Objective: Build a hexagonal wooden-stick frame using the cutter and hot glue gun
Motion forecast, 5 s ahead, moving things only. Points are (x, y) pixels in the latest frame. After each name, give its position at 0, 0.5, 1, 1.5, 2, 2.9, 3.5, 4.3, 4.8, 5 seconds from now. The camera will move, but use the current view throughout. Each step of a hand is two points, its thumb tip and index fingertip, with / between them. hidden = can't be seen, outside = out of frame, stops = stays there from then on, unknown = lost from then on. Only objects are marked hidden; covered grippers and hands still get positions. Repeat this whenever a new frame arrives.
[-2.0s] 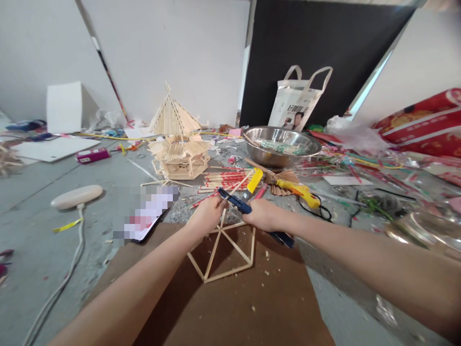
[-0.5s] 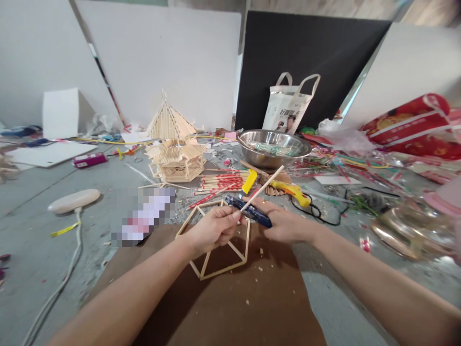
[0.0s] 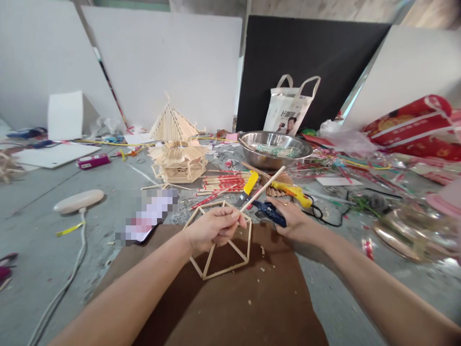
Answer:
blue cutter: (275, 215) (274, 212) (288, 217) (288, 217) (288, 217) (288, 217) (288, 217) (280, 214) (295, 203) (305, 201)
wooden stick: (252, 199) (250, 208) (242, 218) (244, 222) (245, 221) (248, 231) (233, 208) (234, 210) (235, 212) (240, 222)
left hand: (240, 215)/(241, 226) (236, 215)/(233, 225) (240, 220)/(236, 229) (241, 225)/(238, 231) (240, 227)/(235, 233) (247, 232)/(239, 242) (228, 210)/(227, 214) (234, 214)/(232, 223) (240, 217)/(238, 211) (245, 224)/(240, 203)
right hand: (274, 224)/(264, 198) (270, 216)/(277, 201) (249, 219)/(245, 212) (249, 223)/(249, 221) (250, 225)/(252, 227) (253, 233)/(251, 234) (256, 204)/(252, 204) (278, 224)/(284, 222) (287, 211)/(295, 208) (290, 219)/(291, 222)

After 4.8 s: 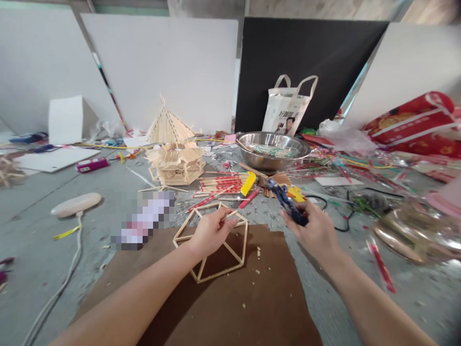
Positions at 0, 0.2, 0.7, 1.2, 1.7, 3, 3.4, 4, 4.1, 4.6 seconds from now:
blue cutter: (290, 205) (299, 203) (294, 212) (273, 228) (263, 234) (265, 235) (278, 215) (274, 217) stops
wooden stick: (231, 214) (235, 224) (239, 229) (243, 226) (242, 236) (242, 235) (242, 226) (233, 259) (233, 260) (234, 262)
left hand: (235, 219)/(234, 213) (240, 226)/(236, 205) (242, 228)/(247, 223) (237, 229)/(245, 226) (241, 235)/(246, 240) (243, 236)/(245, 243) (241, 228)/(241, 235) (233, 266)/(227, 264) (232, 268)/(227, 265) (234, 274)/(228, 267)
right hand: (283, 212)/(292, 210) (285, 221)/(286, 224) (286, 232)/(267, 217) (273, 237)/(267, 217) (266, 246)/(260, 226) (268, 247)/(265, 233) (274, 221)/(280, 211) (270, 224)/(280, 212) stops

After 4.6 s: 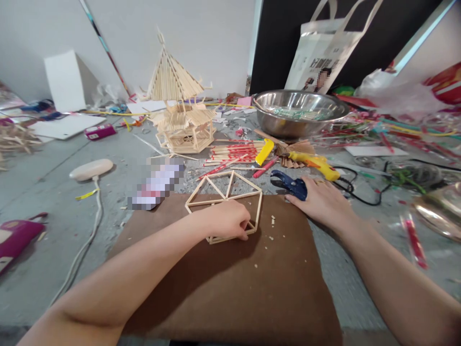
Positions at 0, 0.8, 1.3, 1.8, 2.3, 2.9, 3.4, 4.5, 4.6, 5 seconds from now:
yellow hot glue gun: (316, 163) (316, 163) (316, 163) (316, 163) (316, 163) (313, 162) (336, 136) (263, 224) (262, 224) (260, 225)
wooden stick: (248, 229) (247, 230) (247, 230) (244, 231) (240, 231) (235, 208) (231, 203) (232, 192) stops
left hand: (247, 239)/(241, 233) (247, 240)/(239, 233) (247, 238)/(240, 233) (246, 235)/(238, 235) (234, 237)/(231, 236) (228, 215)/(226, 219) (220, 209)/(220, 213) (221, 203)/(221, 206) stops
right hand: (288, 194)/(301, 183) (288, 195)/(301, 184) (284, 195)/(300, 182) (270, 212)/(264, 202) (254, 229)/(251, 229) (325, 159)/(330, 166) (330, 146)/(329, 151) (256, 240)/(253, 232) (254, 242)/(251, 234) (252, 242)/(251, 235)

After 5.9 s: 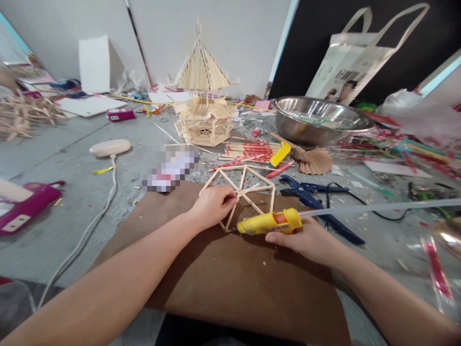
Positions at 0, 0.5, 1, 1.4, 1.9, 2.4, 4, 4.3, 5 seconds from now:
yellow hot glue gun: (274, 223) (278, 221) (283, 219) (287, 218) (292, 219) (296, 219) (307, 216) (310, 217) (316, 216)
right hand: (267, 237)/(264, 232) (271, 234)/(268, 229) (279, 235)/(276, 231) (282, 234)/(279, 231) (285, 234)/(281, 232) (287, 234)/(283, 232) (301, 231)/(297, 230) (305, 230)/(299, 228) (312, 230)/(305, 225)

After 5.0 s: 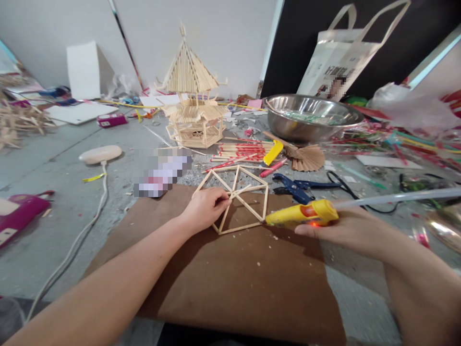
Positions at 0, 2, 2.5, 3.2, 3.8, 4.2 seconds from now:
yellow hot glue gun: (306, 213) hidden (328, 165) stops
wooden stick: (239, 191) (247, 212) (247, 220) (241, 226) stops
left hand: (229, 200)/(227, 204) (238, 218)/(235, 225) (239, 222)/(236, 228) (233, 214)/(234, 222) (237, 224)/(239, 224) (235, 224)/(237, 227)

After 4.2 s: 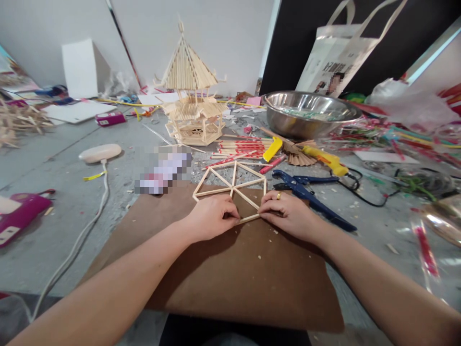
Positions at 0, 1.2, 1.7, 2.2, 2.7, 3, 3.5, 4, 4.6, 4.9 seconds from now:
left hand: (236, 219)/(237, 222) (240, 224)/(235, 224) (239, 223)/(234, 226) (239, 223)/(234, 226) (243, 222)/(237, 225) (240, 209)/(232, 220) (234, 222)/(237, 226) (234, 222)/(235, 227) (240, 208)/(233, 218) (223, 185)/(220, 194)
right hand: (263, 213)/(259, 215) (264, 215)/(261, 218) (264, 216)/(261, 218) (265, 216)/(261, 219) (265, 216)/(259, 218) (267, 214)/(260, 217) (265, 215)/(259, 217) (264, 215)/(259, 218) (269, 206)/(262, 207) (275, 196)/(272, 197)

